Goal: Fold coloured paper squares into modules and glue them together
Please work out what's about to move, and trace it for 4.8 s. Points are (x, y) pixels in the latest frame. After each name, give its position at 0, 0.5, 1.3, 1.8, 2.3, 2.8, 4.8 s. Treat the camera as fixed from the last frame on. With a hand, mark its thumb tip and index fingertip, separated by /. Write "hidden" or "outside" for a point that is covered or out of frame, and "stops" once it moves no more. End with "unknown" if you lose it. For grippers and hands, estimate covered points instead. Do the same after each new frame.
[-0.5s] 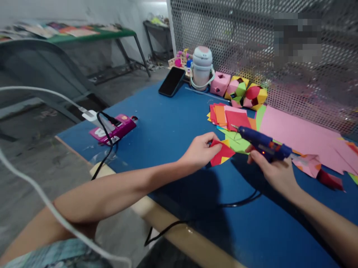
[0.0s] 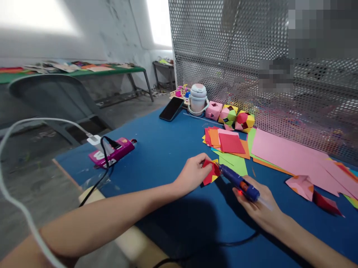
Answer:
blue hot glue gun: (241, 184) (240, 185) (239, 185) (240, 184) (241, 185) (249, 178) hidden
left hand: (211, 166)/(212, 169) (211, 168)/(213, 171) (212, 168)/(213, 172) (211, 167)/(213, 170) (210, 167)/(212, 171) (212, 164)/(212, 165) (221, 169)/(214, 169)
right hand: (237, 189)/(239, 193) (237, 189)/(238, 193) (237, 191)/(238, 193) (238, 190)/(240, 191) (239, 190)/(240, 193) (242, 183)/(241, 189) unknown

